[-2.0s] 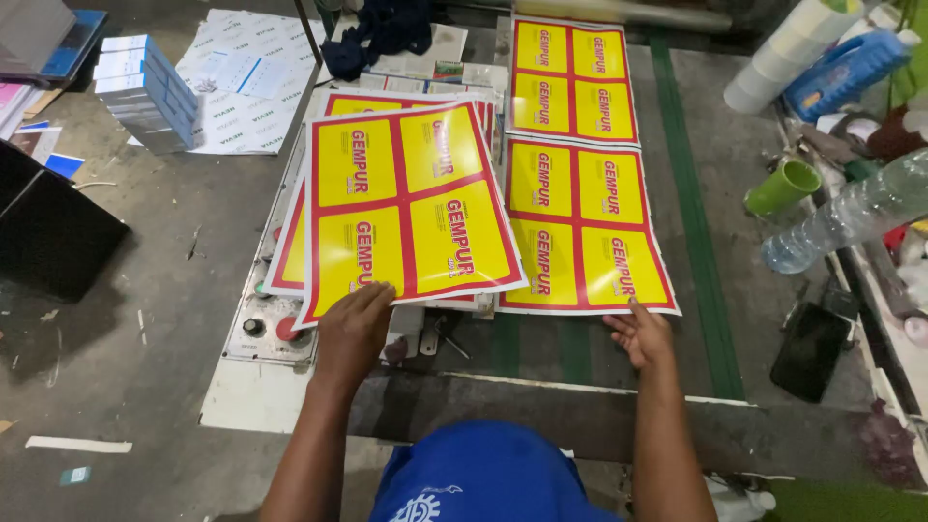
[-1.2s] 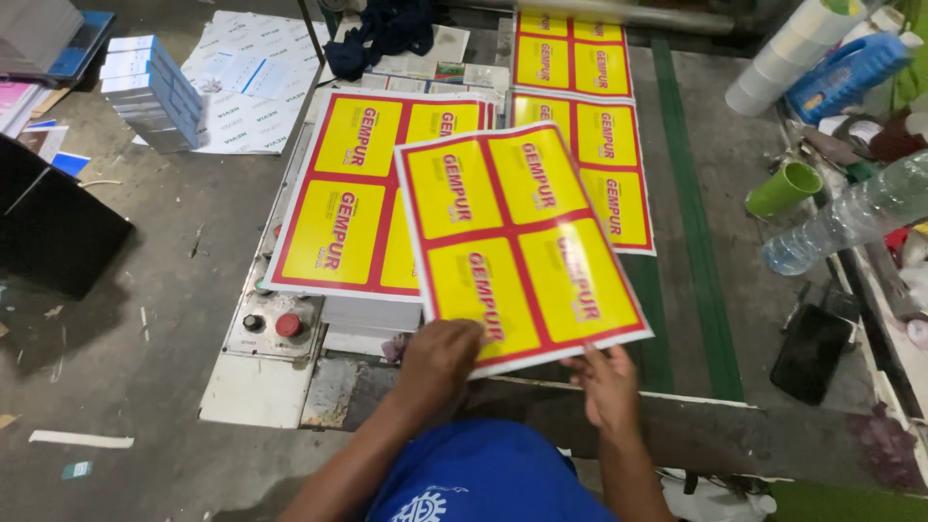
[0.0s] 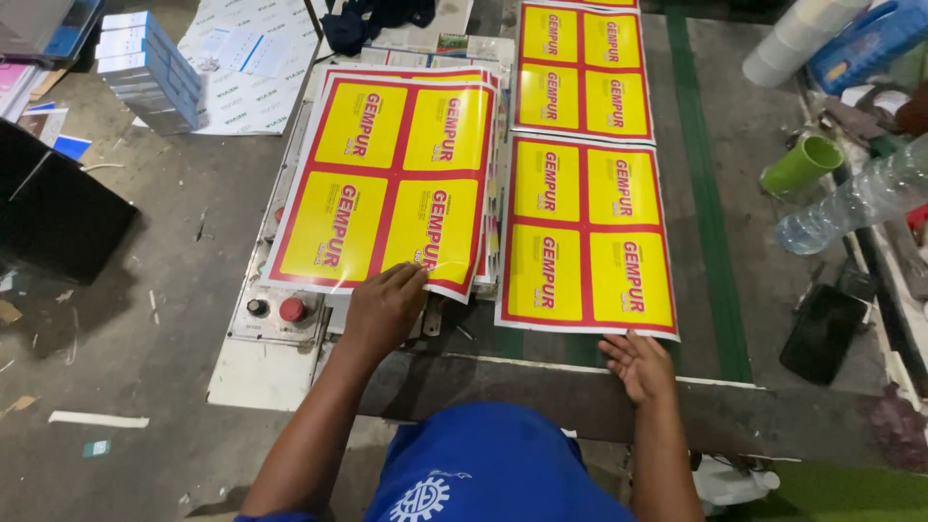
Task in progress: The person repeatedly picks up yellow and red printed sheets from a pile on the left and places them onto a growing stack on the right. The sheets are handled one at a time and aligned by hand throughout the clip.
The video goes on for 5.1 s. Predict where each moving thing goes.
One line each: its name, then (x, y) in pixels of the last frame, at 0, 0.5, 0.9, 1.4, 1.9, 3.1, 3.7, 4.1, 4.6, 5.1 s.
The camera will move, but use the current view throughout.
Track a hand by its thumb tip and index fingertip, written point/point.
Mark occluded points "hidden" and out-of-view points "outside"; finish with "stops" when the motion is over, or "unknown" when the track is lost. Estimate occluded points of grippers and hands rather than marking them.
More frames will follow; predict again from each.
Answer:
yellow and red printed sheet: (394, 174) (410, 194) (452, 219) (587, 258) (584, 272) (561, 12) stops
yellow and red printed sheet: hidden hidden (394, 159) (394, 159) (394, 159) (453, 196) (580, 270) (585, 277) (573, 234) outside
yellow and red printed sheet: hidden hidden hidden hidden hidden (284, 180) (284, 180) (358, 167) (346, 179) (330, 249)
left hand: (422, 292)/(423, 274) (467, 308)/(467, 289) (504, 337)/(496, 304) (422, 294)/(416, 268) (407, 289)/(413, 272) (514, 333)/(519, 308) (425, 300)/(420, 264) (405, 266)/(404, 257) (405, 264)/(402, 254) (507, 326)/(503, 304)
right hand: (632, 331)/(624, 327) (569, 333)/(563, 317) (570, 325)/(565, 314) (680, 379)/(683, 371) (674, 388)/(672, 381) (547, 312)/(537, 305) (651, 378)/(652, 364) (653, 390)/(649, 383) (646, 344)/(636, 343) (537, 326)/(526, 313)

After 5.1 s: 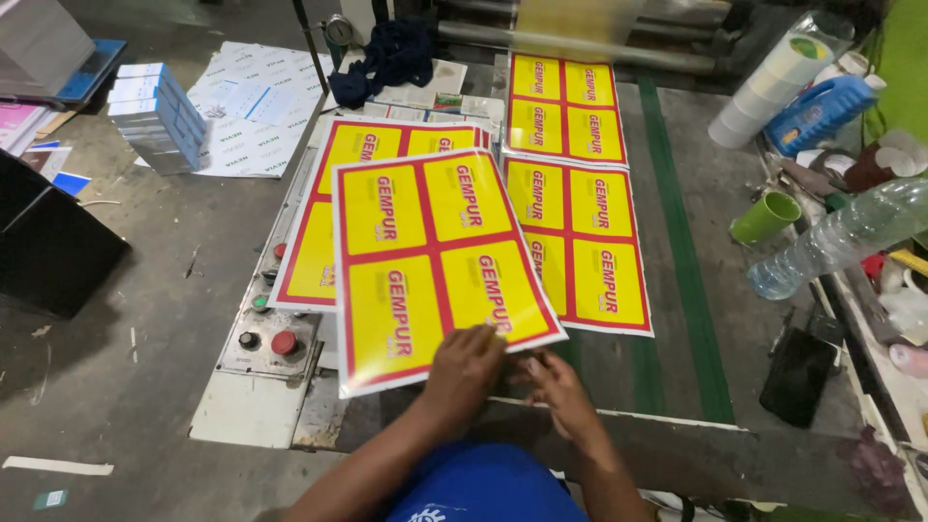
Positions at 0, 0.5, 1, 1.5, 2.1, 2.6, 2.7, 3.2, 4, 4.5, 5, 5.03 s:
yellow and red printed sheet: (434, 248) (507, 280) (585, 319) (576, 298) (534, 88) stops
yellow and red printed sheet: hidden (392, 207) (392, 207) (395, 210) (387, 206) (432, 252) (441, 257) (576, 286) (570, 279) (551, 217) stops
yellow and red printed sheet: hidden hidden hidden hidden (436, 286) (371, 164) (354, 169) (406, 218) (388, 221) (397, 240) (491, 261) (497, 263)
left hand: (505, 361)/(502, 340) (440, 326)/(431, 307) (409, 326)/(414, 312) (410, 316)/(406, 314) (382, 290)/(380, 281) (512, 376)/(500, 362) (498, 372)/(495, 350) (435, 352)/(416, 302) (400, 309)/(397, 300) (433, 351)/(441, 327) (472, 361)/(463, 337) (462, 349)/(454, 327)
right hand: (533, 363)/(521, 351) (613, 391)/(612, 385) (670, 443)/(669, 437) (642, 418)/(642, 410) (626, 384)/(620, 373) (532, 359)/(524, 350) (549, 362)/(544, 352) (665, 408)/(663, 400) (633, 390)/(627, 386) (581, 378)/(575, 366) (578, 368)/(580, 359) (586, 370)/(588, 364)

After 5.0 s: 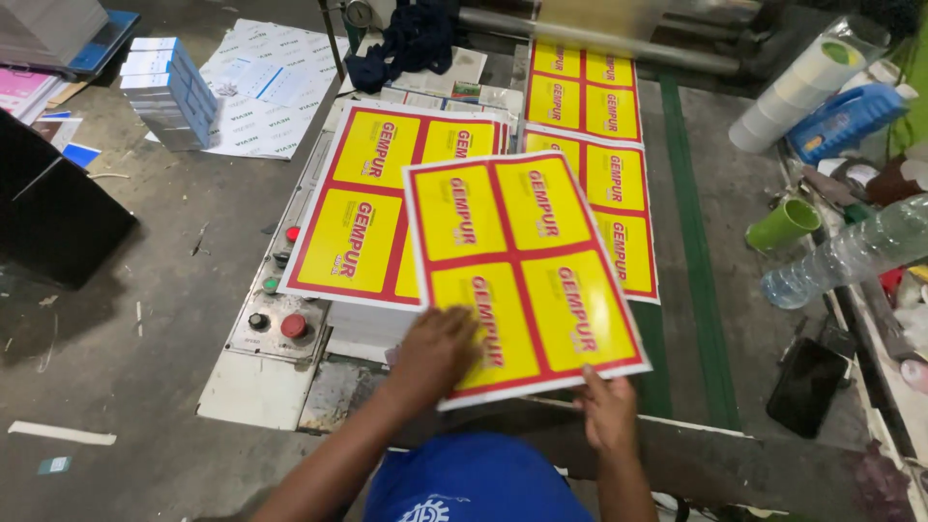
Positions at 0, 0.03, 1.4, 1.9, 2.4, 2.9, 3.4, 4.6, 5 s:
yellow and red printed sheet: (515, 257) (521, 259) (586, 274) (598, 72) stops
yellow and red printed sheet: (394, 193) (394, 193) (412, 209) (449, 243) (521, 274) (582, 317) (585, 310) (591, 73) (591, 73)
yellow and red printed sheet: hidden hidden hidden (344, 199) (344, 199) (409, 204) (413, 210) (428, 230) (476, 251)
yellow and red printed sheet: hidden hidden hidden hidden hidden hidden hidden (462, 290) (363, 256)
left hand: (484, 355)/(476, 331) (475, 343)/(467, 320) (419, 295)/(419, 283) (502, 378)/(506, 356) (457, 327)/(447, 300) (425, 327)/(432, 301) (424, 330)/(432, 312) (415, 278)/(412, 266) (517, 382)/(521, 355)
right hand: (588, 367)/(590, 359) (596, 370)/(598, 364) (639, 369)/(636, 371) (552, 374)/(543, 360) (623, 388)/(621, 379) (674, 435)/(672, 429) (657, 428)/(656, 422) (553, 352)/(549, 334) (532, 356)/(527, 345)

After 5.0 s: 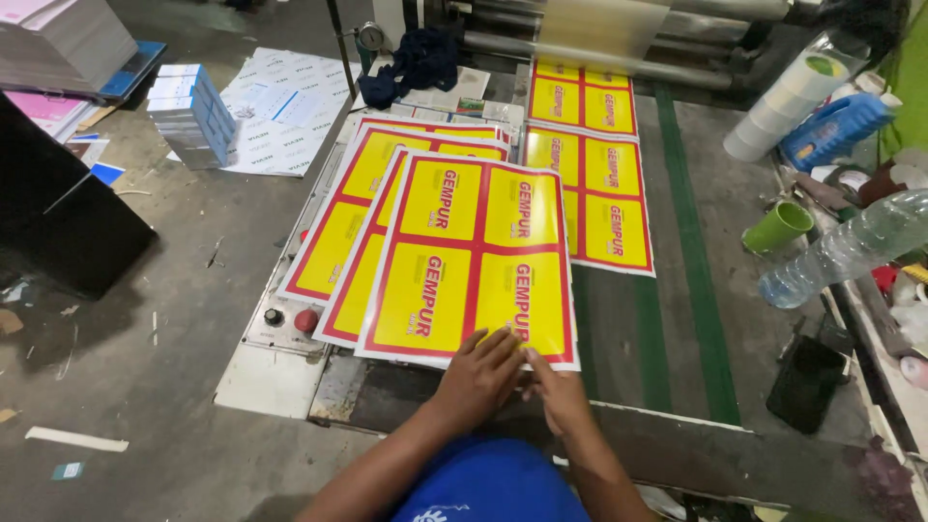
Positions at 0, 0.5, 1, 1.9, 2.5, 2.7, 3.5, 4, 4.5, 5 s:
yellow and red printed sheet: (477, 248) (609, 280) (624, 266) (644, 60) stops
yellow and red printed sheet: (370, 254) (443, 234) (450, 225) (506, 250) (549, 289) (578, 306) (599, 254) (592, 63) stops
yellow and red printed sheet: hidden hidden hidden (365, 222) (402, 202) (403, 210) (434, 216) (440, 215) (498, 229) (607, 260)
yellow and red printed sheet: hidden hidden hidden hidden hidden hidden hidden hidden (372, 199) (419, 202)
left hand: (517, 376)/(520, 350) (451, 327)/(428, 295) (453, 343)/(453, 322) (526, 348)/(526, 329) (454, 338)/(432, 288) (427, 336)/(430, 305) (420, 311)/(424, 287) (431, 322)/(439, 302) (527, 371)/(527, 343) (431, 327)/(430, 302)
right hand: (532, 354)/(527, 344) (657, 394)/(661, 384) (640, 376)/(638, 367) (555, 358)/(545, 345) (630, 401)/(632, 387) (634, 406)/(635, 395) (631, 371)/(625, 368) (590, 344)/(585, 337) (556, 359)/(547, 351) (665, 409)/(662, 402)

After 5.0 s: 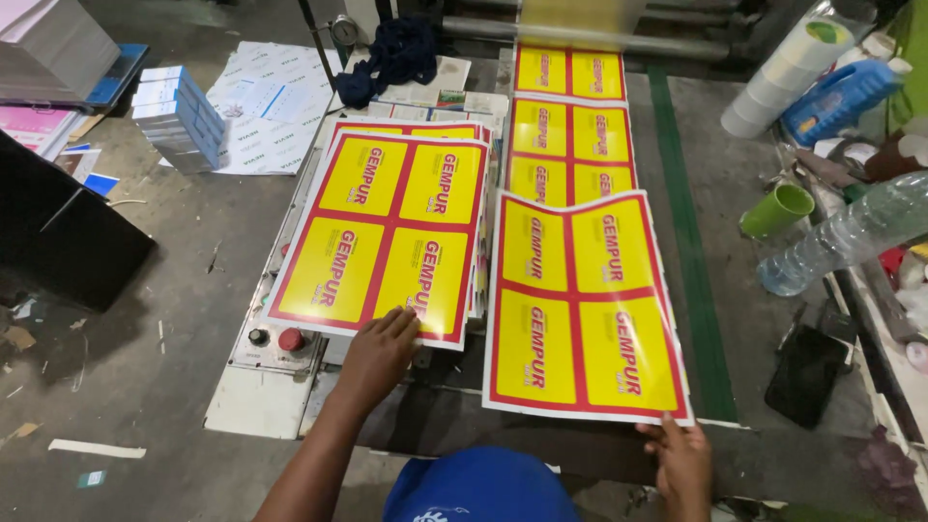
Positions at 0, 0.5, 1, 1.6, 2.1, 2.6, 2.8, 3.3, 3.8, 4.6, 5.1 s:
yellow and red printed sheet: (573, 297) (572, 296) (534, 90) stops
yellow and red printed sheet: (392, 222) (390, 223) (383, 227) (423, 272) (554, 292) (585, 311) (580, 306) (566, 250) (557, 76) stops
yellow and red printed sheet: hidden hidden hidden (310, 250) (383, 224) (386, 217) (385, 222) (380, 222) (423, 246) (577, 302) (565, 291)
yellow and red printed sheet: hidden hidden hidden hidden hidden hidden hidden hidden (324, 240) (386, 227) (389, 228)
left hand: (416, 347)/(413, 321) (409, 341)/(413, 320) (356, 283)/(351, 275) (508, 384)/(507, 361) (417, 362)/(415, 327) (398, 323)/(398, 309) (403, 338)/(403, 323) (380, 311)/(377, 298) (490, 363)/(491, 342) (409, 347)/(410, 326) (416, 342)/(417, 331)
right hand: (667, 414)/(664, 407) (654, 405)/(651, 402) (649, 375)/(651, 367) (533, 360)/(523, 357) (648, 399)/(647, 394) (649, 432)/(645, 424) (642, 426)/(638, 418) (624, 342)/(616, 342) (533, 373)/(523, 359) (671, 417)/(667, 412) (639, 403)/(635, 401)

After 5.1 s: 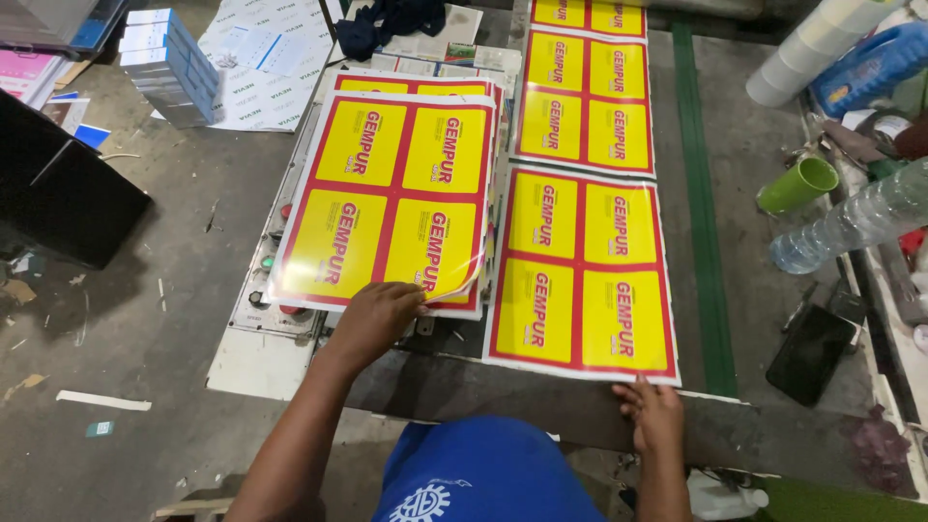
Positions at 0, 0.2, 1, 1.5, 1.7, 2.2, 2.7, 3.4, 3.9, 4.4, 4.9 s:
yellow and red printed sheet: (579, 265) (579, 243) (569, 36) (569, 36) (569, 36) (569, 36) (569, 36) (569, 36) (569, 36) (569, 36) hidden
yellow and red printed sheet: (394, 193) (391, 189) (409, 184) (486, 244) (547, 261) (582, 285) (581, 227) (571, 155) stops
yellow and red printed sheet: hidden hidden hidden (362, 190) (394, 195) (392, 193) (386, 191) (445, 222) (572, 271) (581, 283) (578, 232)
yellow and red printed sheet: hidden hidden hidden hidden hidden hidden (434, 261) (434, 261) (401, 196) (396, 185) (380, 195)
left hand: (420, 311)/(421, 300) (406, 315)/(414, 302) (473, 318)/(476, 302) (473, 345)/(471, 321) (433, 346)/(425, 305) (408, 307)/(411, 290) (375, 270)/(373, 258) (511, 358)/(504, 329) (416, 333)/(417, 305) (402, 295)/(402, 283) (346, 250)/(341, 246)
right hand: (640, 375)/(636, 373) (643, 344)/(636, 345) (550, 342)/(544, 324) (592, 346)/(590, 337) (644, 372)/(645, 364) (654, 400)/(652, 392) (649, 327)/(642, 324) (546, 338)/(538, 332) (660, 382)/(659, 373) (659, 402)/(656, 397) (658, 346)/(654, 340)

